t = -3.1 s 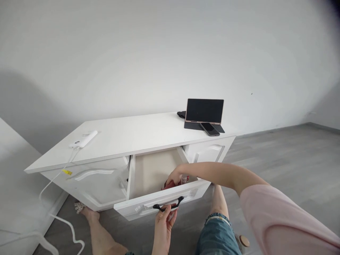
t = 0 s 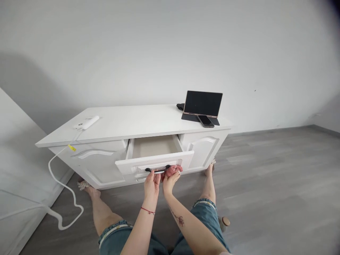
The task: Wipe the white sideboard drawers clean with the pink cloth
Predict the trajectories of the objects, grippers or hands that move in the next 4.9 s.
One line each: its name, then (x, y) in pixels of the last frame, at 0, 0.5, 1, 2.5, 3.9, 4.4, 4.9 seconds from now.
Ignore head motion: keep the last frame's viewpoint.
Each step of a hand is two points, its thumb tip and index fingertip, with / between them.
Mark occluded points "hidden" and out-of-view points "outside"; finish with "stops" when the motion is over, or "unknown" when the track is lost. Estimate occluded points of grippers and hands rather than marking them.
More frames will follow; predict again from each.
pink patterned cloth: (173, 171) (167, 166) (158, 160) hidden hidden hidden (176, 196)
white drawer with black handle: (155, 160) (156, 159) (156, 159) (154, 147) stops
white drawer with black handle: hidden (157, 176) (157, 176) (157, 176) (156, 161) (155, 163) (157, 172)
left hand: (154, 171)/(153, 170) (129, 190)/(128, 189) (155, 174)/(152, 168) (154, 152)/(151, 153) (154, 165)/(153, 164) (156, 167)/(154, 166) (156, 178)/(155, 178)

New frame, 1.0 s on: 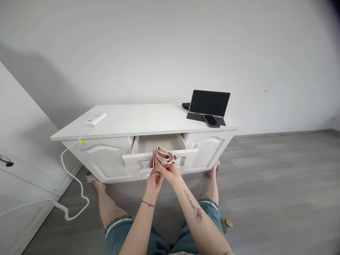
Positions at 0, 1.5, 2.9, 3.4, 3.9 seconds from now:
pink patterned cloth: (163, 158) hidden hidden hidden (179, 194)
white drawer with black handle: (160, 157) (159, 145) stops
white drawer with black handle: (147, 174) (147, 174) (159, 160) (159, 162) (160, 170)
left hand: (159, 171)/(157, 165) (159, 150)/(156, 151) (157, 163)/(156, 162) (160, 165)/(158, 164) (159, 176)/(158, 176)

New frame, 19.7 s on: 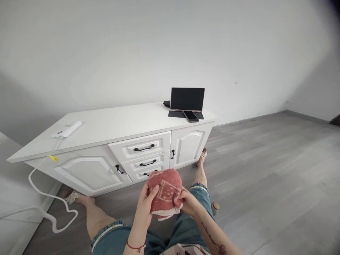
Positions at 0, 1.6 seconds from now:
left hand: (157, 186)/(155, 179) (147, 182)/(149, 181)

